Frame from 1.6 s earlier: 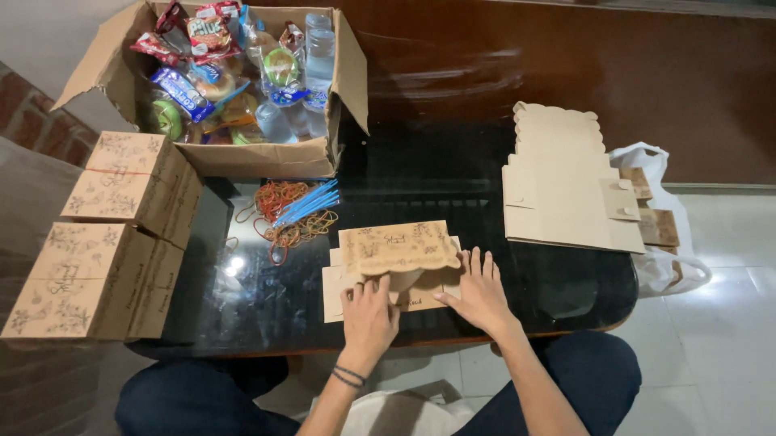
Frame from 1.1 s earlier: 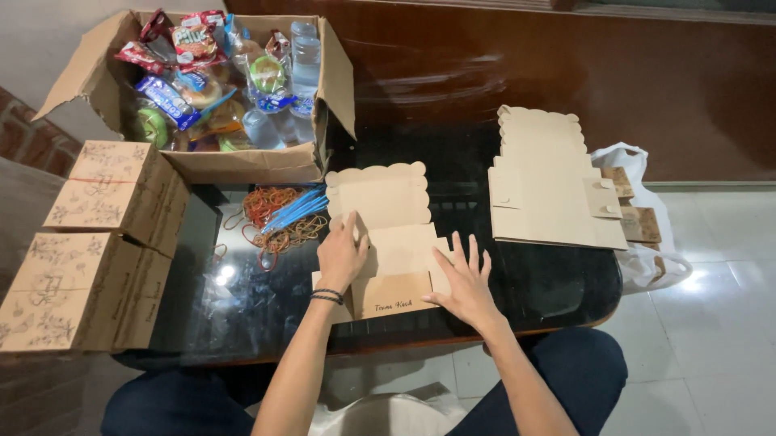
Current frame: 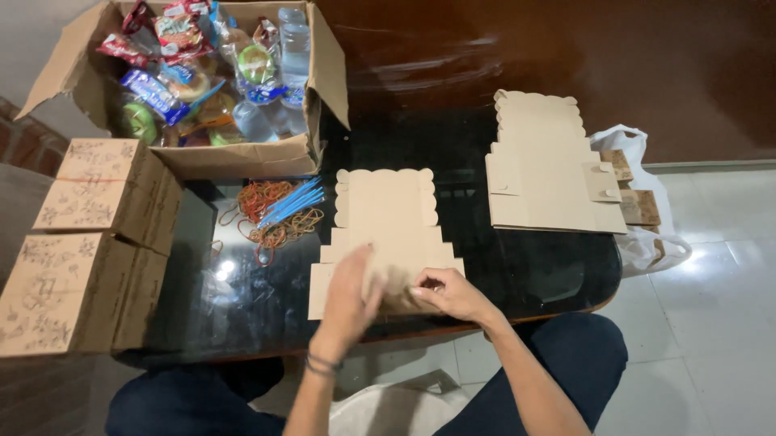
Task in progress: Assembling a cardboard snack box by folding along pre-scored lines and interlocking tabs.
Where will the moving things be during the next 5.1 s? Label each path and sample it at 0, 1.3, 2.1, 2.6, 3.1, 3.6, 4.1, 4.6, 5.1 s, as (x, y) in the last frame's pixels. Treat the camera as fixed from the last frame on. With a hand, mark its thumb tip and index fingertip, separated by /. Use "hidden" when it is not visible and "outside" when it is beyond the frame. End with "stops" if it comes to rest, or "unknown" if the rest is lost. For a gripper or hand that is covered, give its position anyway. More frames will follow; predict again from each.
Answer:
brown cardboard snack box with scalloped lid: (387, 248) (373, 246) stops
left hand: (380, 276)/(375, 247) (418, 279)/(412, 283) (420, 289)/(419, 295) (422, 289)/(419, 297) (423, 296)/(423, 296) (424, 299)/(421, 293) (426, 298)/(419, 300) stops
right hand: (412, 292)/(411, 292) (429, 267)/(423, 260) (435, 293)/(440, 297) (430, 287)/(438, 295) (431, 285)/(438, 293) (427, 284)/(424, 292) (432, 286)/(430, 294) (430, 286)/(431, 296) (429, 288)/(422, 293)

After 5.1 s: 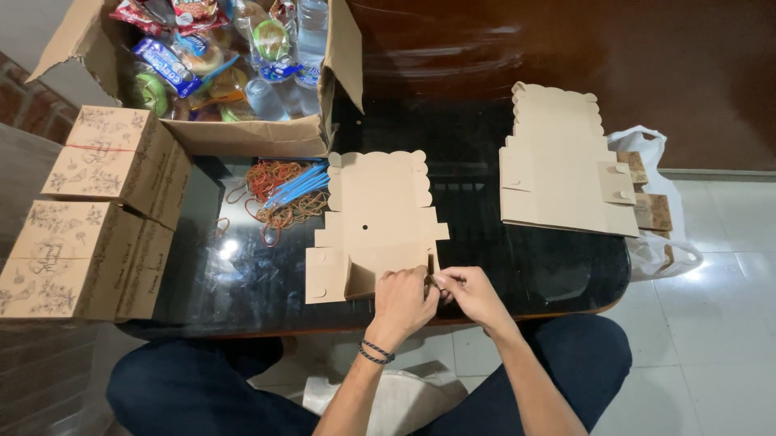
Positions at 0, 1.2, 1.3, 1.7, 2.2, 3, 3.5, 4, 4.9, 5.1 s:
left hand: (429, 288)/(424, 291) (428, 284)/(428, 282) (428, 284)/(427, 282) (425, 292)/(425, 277) (425, 284)/(423, 280) (299, 265)/(300, 247) (339, 272)/(331, 253) (356, 281)/(351, 262) (323, 275)/(302, 263) (331, 281)/(312, 261)
right hand: (435, 277)/(427, 282) (436, 279)/(429, 280) (435, 277)/(428, 277) (434, 280)/(425, 281) (430, 280)/(437, 294) (429, 271)/(443, 294) (428, 277)/(429, 282) (441, 275)/(440, 276) (415, 263)/(433, 248) (352, 296)/(357, 271)

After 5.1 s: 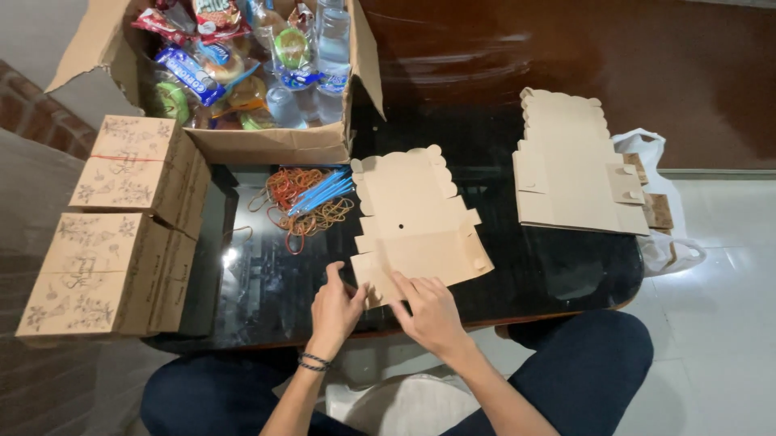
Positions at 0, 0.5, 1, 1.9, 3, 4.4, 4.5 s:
left hand: (364, 286)/(342, 266) (387, 286)/(386, 301) (387, 288)/(387, 296) (388, 287)/(392, 299) (395, 284)/(399, 294) stops
right hand: (388, 300)/(392, 276) (401, 283)/(409, 281) (405, 292)/(406, 283) (406, 287)/(393, 281) (404, 289)/(397, 283) (405, 288)/(400, 278) (406, 289)/(401, 277)

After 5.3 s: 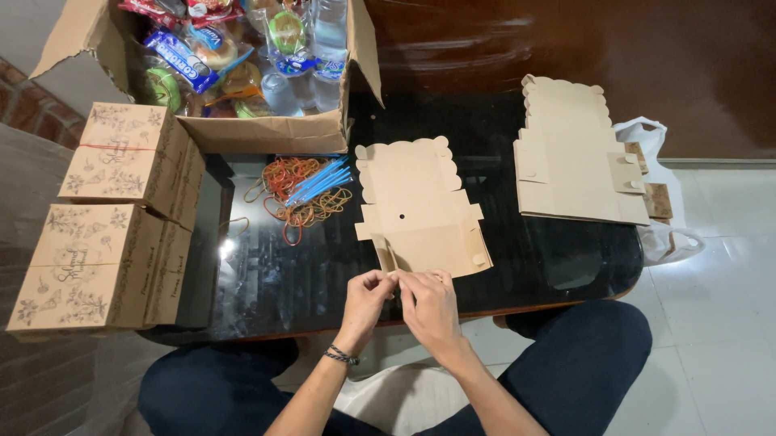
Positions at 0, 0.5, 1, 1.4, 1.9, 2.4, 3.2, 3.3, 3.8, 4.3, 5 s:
left hand: (397, 277)/(399, 285) (397, 278)/(399, 281) (396, 278)/(399, 281) (398, 278)/(400, 282) (398, 278)/(401, 282) (400, 273)/(398, 284) (401, 273)/(384, 291) (404, 277)/(388, 288) (390, 284)/(379, 289) (343, 240)/(330, 245) (376, 231)/(351, 211)
right hand: (402, 283)/(394, 273) (410, 279)/(404, 268) (408, 279)/(401, 262) (407, 275)/(399, 265) (403, 276)/(394, 271) (400, 276)/(399, 284) (445, 255)/(459, 227) (458, 254)/(479, 221) (472, 261)/(477, 271) (462, 255)/(495, 231) (460, 261)/(463, 224)

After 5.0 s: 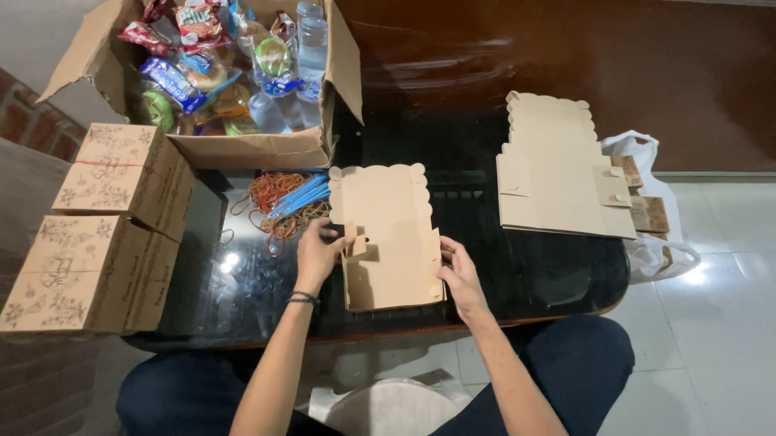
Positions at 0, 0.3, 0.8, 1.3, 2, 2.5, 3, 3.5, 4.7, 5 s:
brown cardboard snack box with scalloped lid: (387, 240) (385, 240) (387, 241) (389, 241) (393, 252) (394, 252) (391, 252) (392, 253) (379, 256) (376, 254)
left hand: (351, 242)/(328, 223) (358, 234)/(328, 210) (346, 219)/(342, 218) (348, 218)/(346, 216) (348, 237)/(357, 230) (352, 227)/(345, 249) (352, 233)/(351, 239) (379, 246)/(394, 222) (422, 276)/(417, 260) (426, 263)/(410, 278)
right hand: (433, 273)/(438, 237) (424, 278)/(420, 245) (430, 290)/(418, 247) (433, 289)/(426, 245) (435, 288)/(434, 240) (422, 263)/(429, 248) (421, 255)/(420, 252) (420, 254)/(431, 240) (416, 275)/(418, 253) (426, 267)/(418, 251)

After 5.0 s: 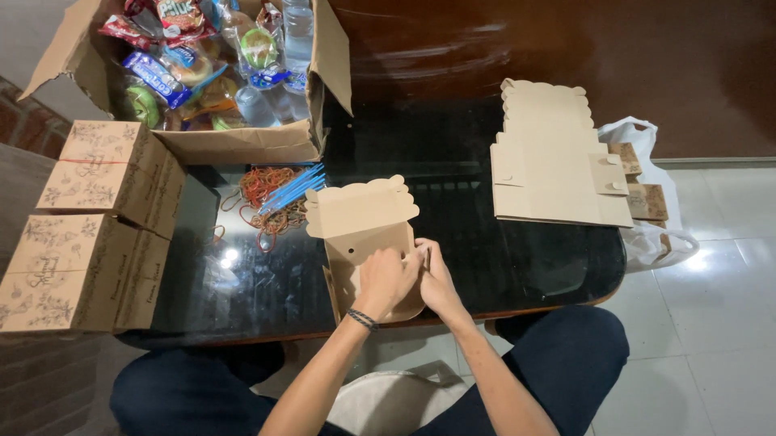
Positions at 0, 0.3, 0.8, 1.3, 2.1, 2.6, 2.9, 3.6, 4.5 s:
left hand: (419, 255)/(403, 271) (420, 218)/(400, 240) (415, 248)/(414, 254) (417, 253)/(419, 255) (413, 252)/(418, 258) (406, 244)/(409, 254) (417, 254)/(415, 249) (411, 257)/(419, 255) (405, 268)/(406, 261)
right hand: (418, 259)/(411, 243) (424, 271)/(412, 240) (425, 263)/(428, 238) (427, 255)/(421, 262) (430, 260)/(422, 267) (427, 255)/(421, 263) (427, 254)/(419, 260) (414, 264)/(415, 264) (424, 256)/(428, 273)

